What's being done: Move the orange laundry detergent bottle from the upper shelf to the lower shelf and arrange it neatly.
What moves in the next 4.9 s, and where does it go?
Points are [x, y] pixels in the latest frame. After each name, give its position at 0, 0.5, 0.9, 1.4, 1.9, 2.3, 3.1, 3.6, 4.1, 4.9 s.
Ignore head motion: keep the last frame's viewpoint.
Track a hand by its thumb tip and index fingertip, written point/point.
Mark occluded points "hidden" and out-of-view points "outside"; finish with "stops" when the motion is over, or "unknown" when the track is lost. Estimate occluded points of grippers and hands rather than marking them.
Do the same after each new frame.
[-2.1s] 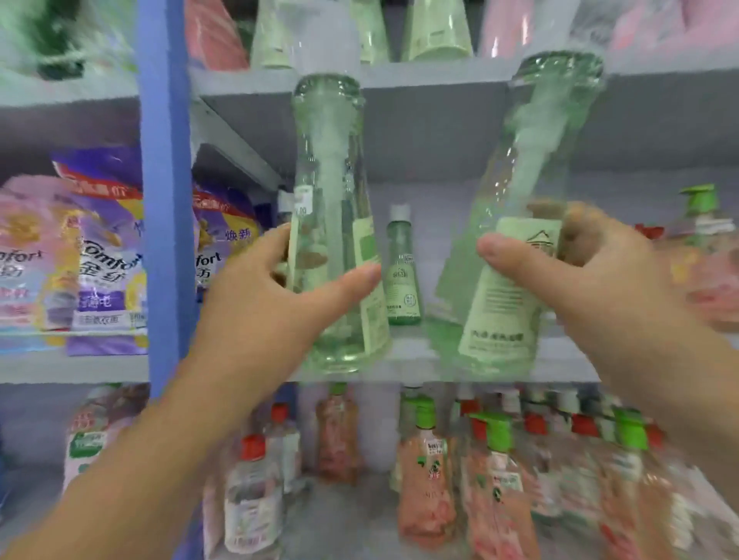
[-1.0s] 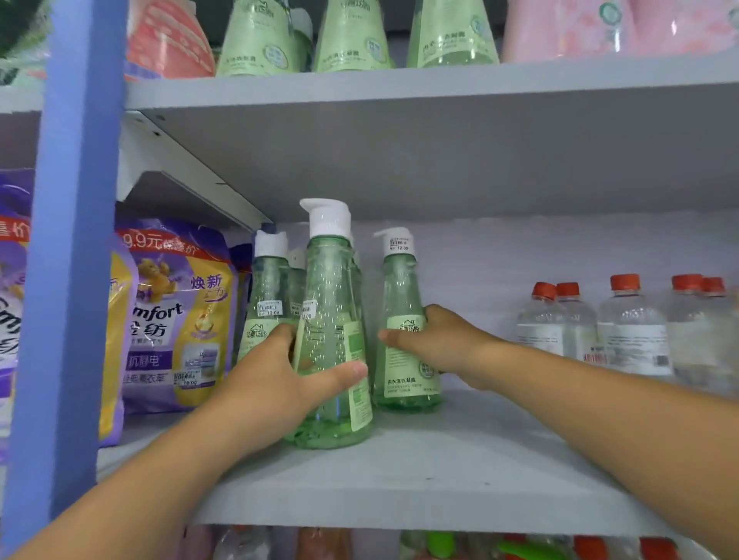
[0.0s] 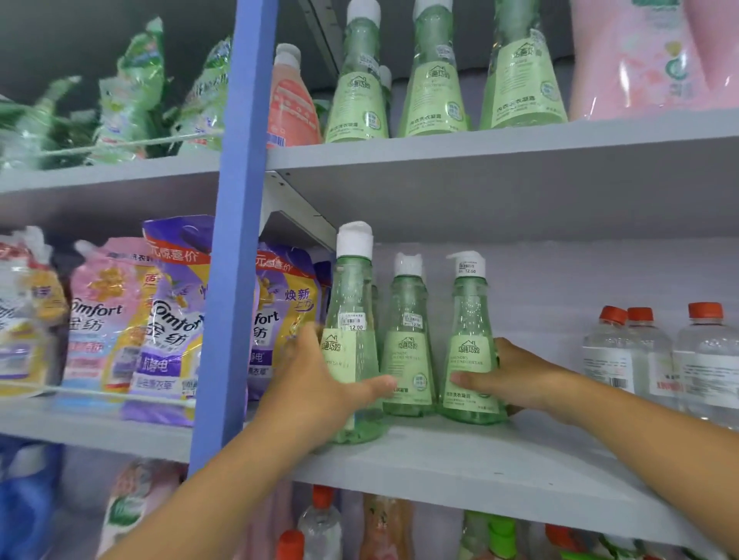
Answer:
green pump bottle: [352, 341] [335, 334] [337, 331] [321, 305] stops
green pump bottle: outside outside outside outside outside outside outside outside outside [415, 329]
green pump bottle: hidden hidden hidden hidden outside outside outside outside hidden [550, 349]
left hand: [408, 382]/[329, 324] [352, 378]/[311, 328] [353, 380]/[308, 336] [377, 419]/[354, 356] outside outside/[398, 548] [519, 547]/[501, 550] outside outside [464, 321]/[408, 314]
right hand: [448, 376]/[453, 363] [448, 376]/[452, 367] [448, 378]/[457, 365] [470, 412]/[488, 377] outside outside outside outside outside [516, 288]/[519, 307]

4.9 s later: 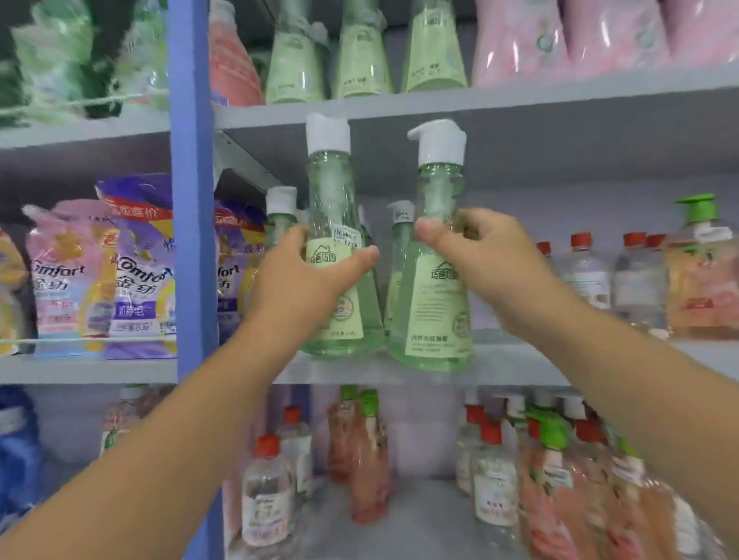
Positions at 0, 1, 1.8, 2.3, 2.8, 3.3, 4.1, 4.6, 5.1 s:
green pump bottle: [281, 231] [283, 273] [287, 274] [288, 275] [287, 272] [287, 271] [284, 264] hidden hidden
green pump bottle: [338, 248] [341, 275] stops
green pump bottle: [435, 260] [403, 276] [400, 277] [400, 277] [404, 275] stops
left hand: [380, 246]/[341, 246] [311, 282]/[261, 256] [307, 304]/[269, 282] [305, 305]/[266, 283] [298, 305]/[265, 295] [307, 307]/[265, 291] [313, 296]/[275, 266] [671, 226]/[603, 230] outside/[665, 271]
right hand: [417, 220]/[424, 237] [383, 329]/[413, 284] [345, 234]/[364, 223] [317, 259]/[336, 264] [387, 304]/[417, 282] [393, 316]/[417, 281] [395, 304]/[424, 281] outside outside

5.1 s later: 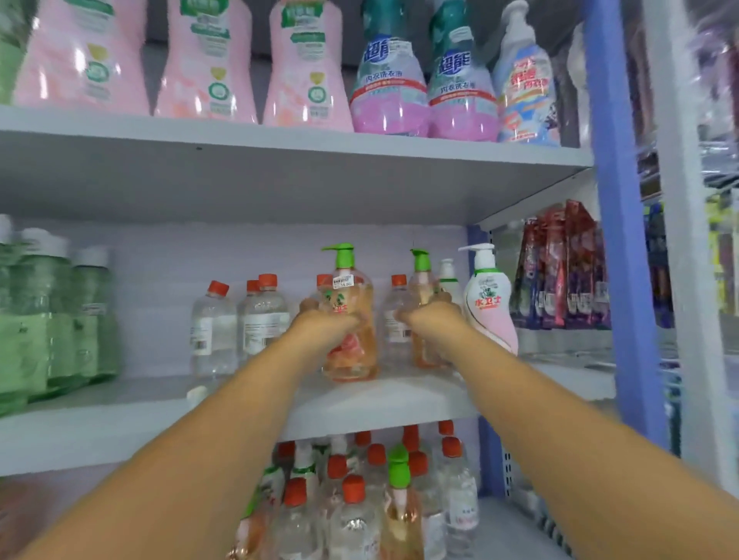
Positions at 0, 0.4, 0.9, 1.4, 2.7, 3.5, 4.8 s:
orange detergent bottle with green pump: [348, 321] [332, 320] [269, 374] outside outside stops
orange detergent bottle with green pump: [424, 312] [419, 311] [426, 326] outside outside outside outside
left hand: [363, 321]/[326, 314] [370, 324]/[321, 319] [313, 395]/[279, 358] outside outside outside/[5, 543] outside/[16, 514]
right hand: [397, 312]/[430, 302] [400, 322]/[418, 310] [402, 330]/[407, 311] outside outside outside outside

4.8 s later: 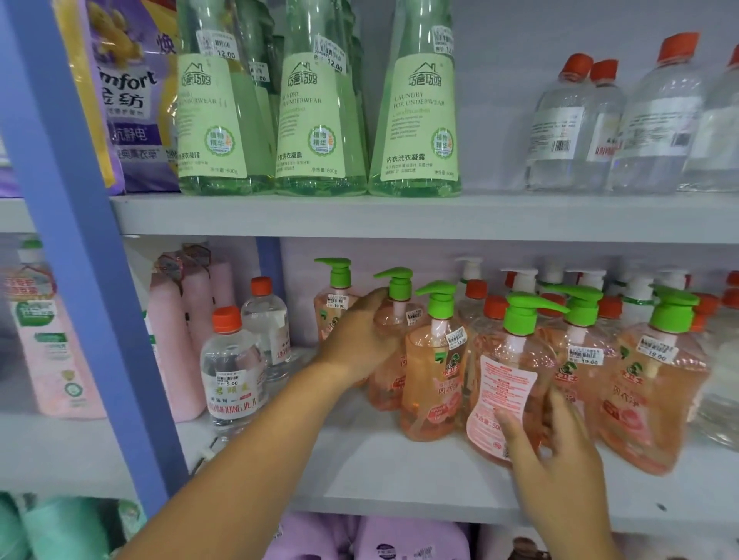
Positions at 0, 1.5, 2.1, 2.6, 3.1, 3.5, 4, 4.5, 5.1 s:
orange detergent bottle with green pump: [435, 369] [435, 369] [339, 369] stops
orange detergent bottle with green pump: [510, 387] [509, 385] [484, 391] [458, 387] [426, 376] [420, 358] [404, 326] [401, 327] [412, 317]
left hand: [408, 323]/[409, 296] [410, 383]/[392, 355] [332, 402]/[335, 360] [343, 400]/[327, 350] [339, 402]/[333, 366] [339, 399]/[334, 369] [333, 404]/[331, 371] [334, 405]/[331, 370] [476, 412]/[463, 390]
right hand: [496, 417]/[520, 381] [499, 411]/[517, 377] [488, 427]/[491, 383] [462, 422]/[460, 382] [416, 402]/[430, 361] [376, 395]/[426, 346] [399, 354]/[408, 324] [399, 352]/[402, 326] [691, 363]/[728, 349]

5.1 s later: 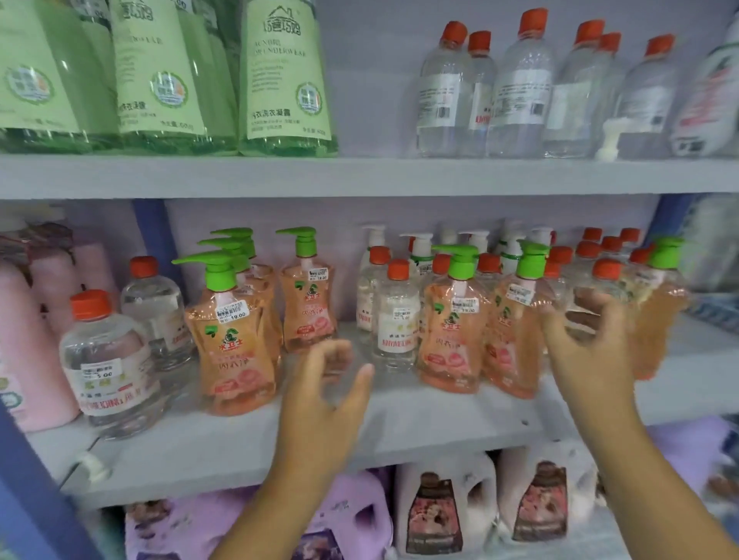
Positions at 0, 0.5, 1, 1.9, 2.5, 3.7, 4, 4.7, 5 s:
orange detergent bottle with green pump: [454, 327] [465, 334] [337, 340] [318, 314] [297, 290] hidden hidden hidden hidden
orange detergent bottle with green pump: [520, 329] [531, 341] [433, 356] [405, 351] [317, 345] [309, 335] [308, 335] [317, 337] [317, 337]
orange detergent bottle with green pump: [650, 314] [650, 314] [650, 314] hidden hidden hidden hidden [648, 317] [670, 324]
orange detergent bottle with green pump: [231, 344] [231, 344] [231, 344] [231, 344] [232, 343] [231, 341] [228, 341] [250, 342] [250, 342]
left hand: [371, 369]/[358, 351] [497, 335]/[434, 296] [360, 339]/[308, 316] [329, 355]/[316, 369] [252, 357]/[223, 322] [230, 358]/[225, 325] [245, 370]/[231, 334] [566, 364]/[571, 351] [638, 353]/[628, 330]
right hand: [542, 303]/[568, 289] [518, 354]/[530, 330] [435, 383]/[433, 351] [394, 393]/[403, 344] [304, 389]/[314, 327] [305, 359]/[326, 305] [300, 365]/[313, 320] [633, 319]/[652, 295] [655, 336]/[663, 322]

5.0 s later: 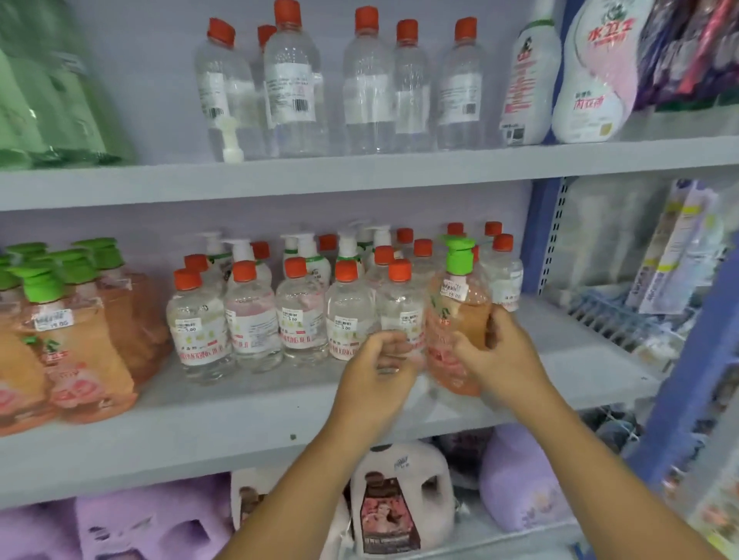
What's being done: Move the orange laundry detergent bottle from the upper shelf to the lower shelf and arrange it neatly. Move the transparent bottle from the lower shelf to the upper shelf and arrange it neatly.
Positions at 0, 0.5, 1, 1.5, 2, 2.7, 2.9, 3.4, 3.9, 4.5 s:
orange detergent bottle with green pump: [457, 326] [280, 364] outside outside outside outside outside outside outside outside
left hand: [421, 357]/[412, 334] [303, 392]/[278, 343] outside outside outside [3, 408]/outside [6, 404]/outside outside outside outside
right hand: [452, 338]/[460, 323] [311, 374]/[303, 333] [98, 394]/[126, 355] [53, 393]/[71, 342] [54, 393]/[72, 350] [60, 391]/[64, 349] [63, 390]/[66, 349] [62, 392]/[62, 350] [60, 391]/[63, 357] outside

